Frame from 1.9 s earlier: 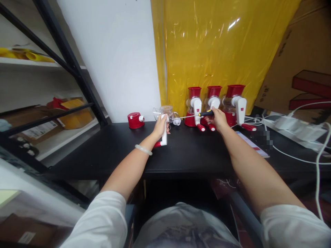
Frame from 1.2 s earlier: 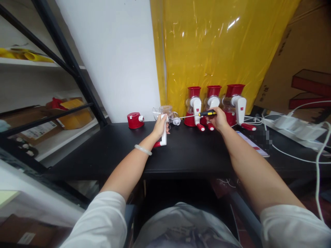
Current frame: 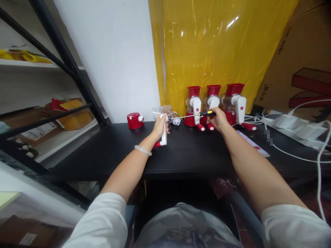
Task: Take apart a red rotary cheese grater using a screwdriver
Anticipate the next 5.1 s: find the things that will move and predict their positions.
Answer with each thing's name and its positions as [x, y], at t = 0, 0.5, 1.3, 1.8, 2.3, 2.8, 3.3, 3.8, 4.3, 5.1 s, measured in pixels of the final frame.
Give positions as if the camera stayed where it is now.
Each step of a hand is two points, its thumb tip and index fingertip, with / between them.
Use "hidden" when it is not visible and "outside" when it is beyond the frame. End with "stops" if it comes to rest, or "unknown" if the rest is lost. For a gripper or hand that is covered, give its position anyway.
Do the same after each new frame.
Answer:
right hand: [209, 108]/[212, 110] [211, 107]/[213, 110] [211, 98]/[212, 106] [216, 103]/[213, 110] [211, 105]/[211, 110] [211, 105]/[211, 111] [213, 107]/[211, 110] [210, 109]/[210, 111] [211, 105]/[214, 113] unknown

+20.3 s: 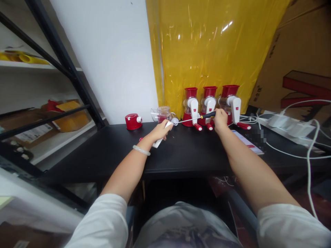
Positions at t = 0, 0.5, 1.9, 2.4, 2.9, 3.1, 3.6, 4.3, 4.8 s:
white crank handle with red grip: [162, 134] [161, 126] [160, 123] [155, 119] [153, 119] [155, 118] [161, 125] [162, 132] [161, 125]
left hand: [175, 125]/[170, 126] [153, 107]/[164, 111] [148, 109]/[160, 106] [145, 123]/[151, 107] [148, 128]/[151, 112] [151, 125]/[154, 111] [162, 113]/[163, 112] [164, 114]/[165, 119] [163, 115]/[164, 113]
right hand: [215, 109]/[215, 112] [217, 103]/[213, 110] [219, 102]/[212, 109] unknown

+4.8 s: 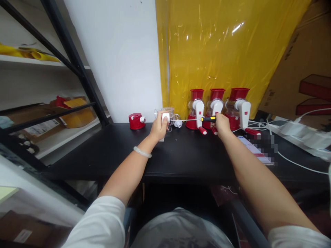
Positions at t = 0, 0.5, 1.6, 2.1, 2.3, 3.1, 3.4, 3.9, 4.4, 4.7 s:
white crank handle with red grip: [164, 126] [164, 129] [164, 130] [163, 129] [163, 130] [162, 131] [162, 131] [163, 133] [163, 132] [163, 126]

